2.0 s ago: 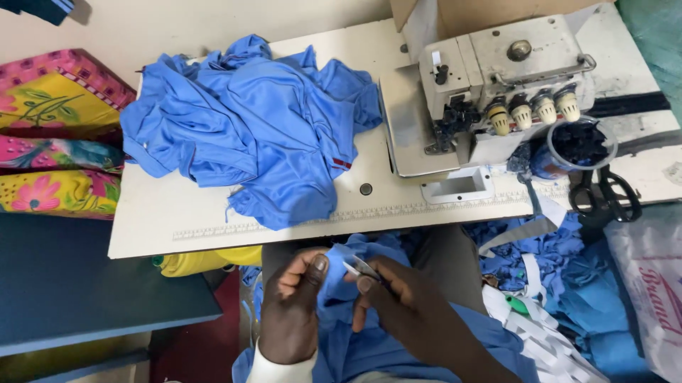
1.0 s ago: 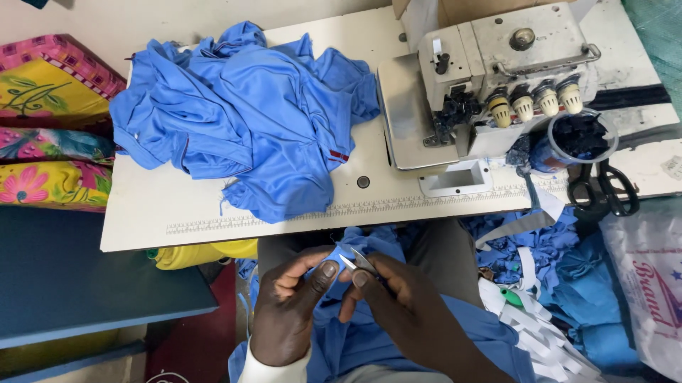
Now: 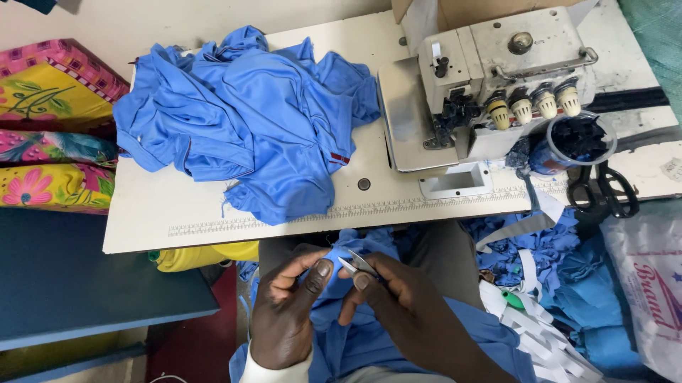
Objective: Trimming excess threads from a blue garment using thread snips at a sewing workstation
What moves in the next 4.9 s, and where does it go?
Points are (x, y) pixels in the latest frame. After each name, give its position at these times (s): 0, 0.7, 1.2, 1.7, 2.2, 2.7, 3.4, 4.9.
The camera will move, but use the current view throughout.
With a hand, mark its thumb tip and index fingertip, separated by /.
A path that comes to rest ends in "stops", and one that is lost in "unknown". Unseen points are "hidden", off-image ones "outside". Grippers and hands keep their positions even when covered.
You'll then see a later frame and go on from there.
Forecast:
blue garment: (357, 324) (356, 329) (354, 331) (352, 334) (347, 325) (350, 326) (354, 320) (342, 329)
thread snips: (367, 269) (360, 254) (355, 257) (361, 269) (367, 269) (366, 266) (364, 261) (356, 271)
left hand: (329, 265)/(335, 252) (340, 271)/(351, 262) (341, 266)/(354, 262) (334, 264)/(335, 251) (340, 268)/(340, 254) (326, 287)/(349, 271) (320, 269)/(328, 258) (335, 270)/(343, 250)
right hand: (355, 275)/(331, 279) (357, 253)/(354, 291) (346, 261)/(351, 288) (351, 276)/(338, 285) (352, 277)/(335, 281) (364, 265)/(349, 291) (335, 271)/(336, 242) (344, 281)/(347, 299)

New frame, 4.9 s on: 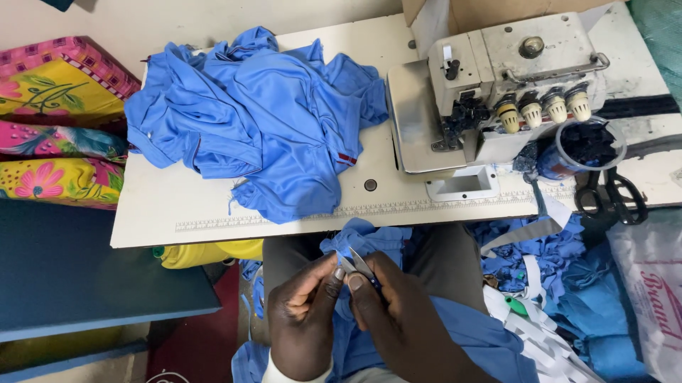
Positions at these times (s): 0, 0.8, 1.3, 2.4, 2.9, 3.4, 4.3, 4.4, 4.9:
blue garment: (347, 330) (368, 325) (371, 321) (359, 328) (361, 328) (360, 331) (374, 324) stops
thread snips: (363, 272) (394, 251) (396, 248) (370, 279) (371, 279) (374, 278) (393, 248) (417, 237) (398, 243)
left hand: (342, 271)/(350, 251) (340, 265)/(343, 257) (361, 278)/(361, 262) (347, 271)/(356, 259) (349, 270)/(358, 260) (350, 271)/(364, 273) (344, 270)/(346, 263) (352, 274)/(348, 271) (368, 277)/(361, 261)
right hand: (351, 281)/(354, 300) (365, 250)/(376, 274) (365, 249)/(383, 272) (360, 289)/(365, 303) (361, 290)/(360, 300) (364, 283)/(356, 306) (364, 249)/(362, 260) (393, 235)/(392, 256) (366, 245)/(381, 265)

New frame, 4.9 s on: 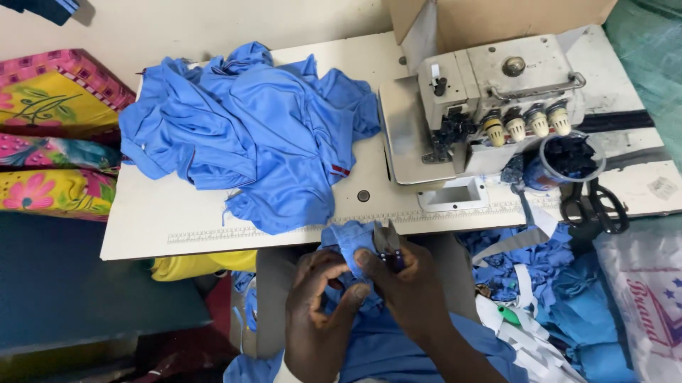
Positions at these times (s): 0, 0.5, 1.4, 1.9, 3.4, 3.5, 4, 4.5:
blue garment: (371, 328) (360, 326) (347, 334) (348, 335) (372, 331) (372, 331) (352, 332) (349, 336)
thread snips: (390, 249) (388, 265) (363, 280) (363, 280) (392, 242) (392, 241) (361, 284) (357, 286)
left hand: (361, 282)/(354, 267) (337, 264)/(344, 260) (340, 271)/(350, 261) (340, 272)/(352, 262) (354, 274)/(362, 254) (363, 281)/(369, 248) (340, 270)/(354, 264) (337, 276)/(350, 263)
right hand: (358, 250)/(374, 270) (376, 266)/(368, 285) (349, 287)/(351, 310) (350, 288)/(346, 298) (369, 251)/(369, 254) (371, 252)/(368, 245) (354, 295)/(350, 301) (351, 299)/(344, 300)

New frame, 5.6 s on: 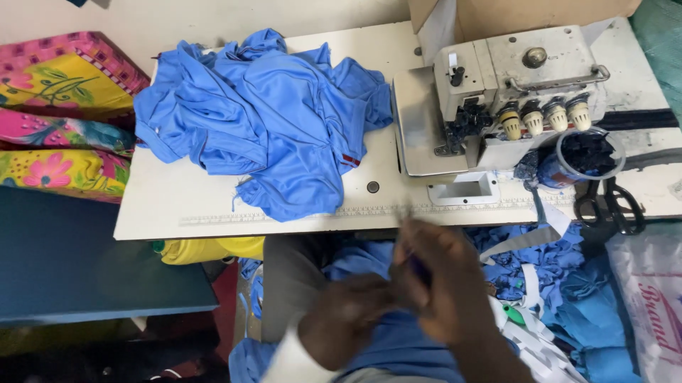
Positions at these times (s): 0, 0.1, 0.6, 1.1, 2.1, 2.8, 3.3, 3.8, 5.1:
blue garment: (394, 335) (405, 325) (354, 316) (356, 320) (371, 325) (357, 319) (357, 321) (359, 321) (352, 319)
thread snips: (413, 255) (433, 224) (381, 271) (378, 269) (394, 259) (377, 265) (378, 265) (377, 262) (369, 263)
left hand: (374, 312)/(410, 307) (388, 292)/(399, 295) (346, 256)/(353, 253) (342, 261)/(343, 258) (370, 271)/(370, 285) (340, 254)/(348, 241) (342, 257)/(351, 245) (347, 259)/(357, 249) (341, 256)/(346, 250)
right hand: (409, 223)/(398, 262) (431, 201)/(417, 233) (367, 272)/(356, 283) (365, 274)/(355, 282) (371, 257)/(386, 299) (361, 270)/(365, 297) (363, 271)/(365, 300) (363, 266)/(367, 303) (362, 269)/(339, 269)

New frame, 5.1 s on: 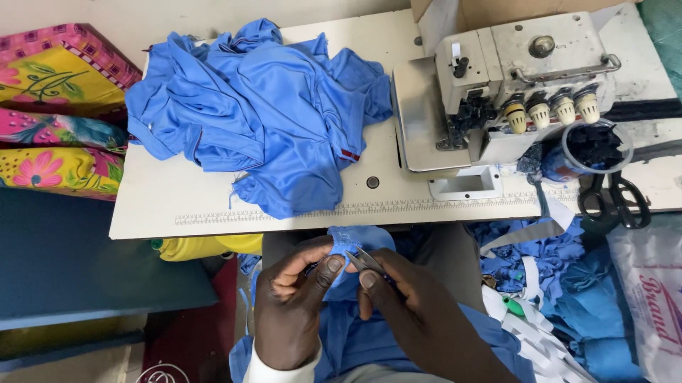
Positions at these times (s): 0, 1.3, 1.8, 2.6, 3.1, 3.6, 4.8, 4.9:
right hand: (364, 274)/(340, 273) (353, 274)/(365, 289) (365, 275)/(343, 273) (364, 280)/(349, 283) (362, 268)/(361, 295) (366, 279)/(353, 295) (369, 276)/(345, 273) (368, 276)/(344, 274)

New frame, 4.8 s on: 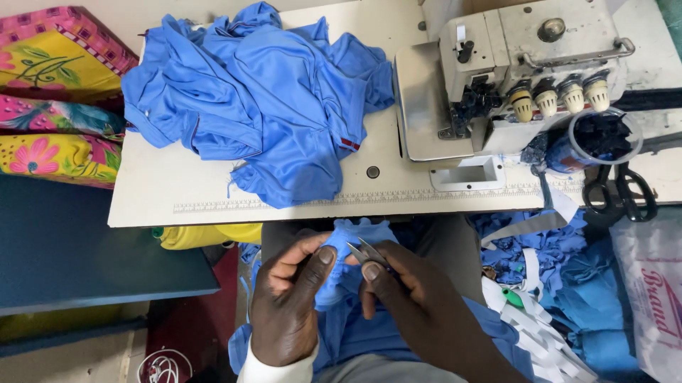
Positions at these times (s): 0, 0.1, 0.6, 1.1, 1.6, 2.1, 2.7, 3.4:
blue garment: (353, 321) (352, 321) (353, 323) (362, 320) (354, 322) (357, 323) (370, 322) (359, 322)
thread snips: (374, 260) (374, 260) (372, 259) (372, 246) (374, 260) (372, 258) (379, 233) (374, 263)
left hand: (331, 250)/(341, 237) (330, 250)/(342, 238) (337, 255)/(349, 241) (346, 253)/(352, 241) (330, 247)/(339, 233) (334, 248)/(343, 235) (366, 265)/(368, 247) (354, 263)/(346, 238)
right hand: (367, 269)/(343, 265) (366, 269)/(342, 267) (365, 269)/(344, 272) (366, 254)/(361, 291) (369, 272)/(343, 263) (365, 265)/(345, 266) (377, 238)/(380, 260) (366, 274)/(371, 304)

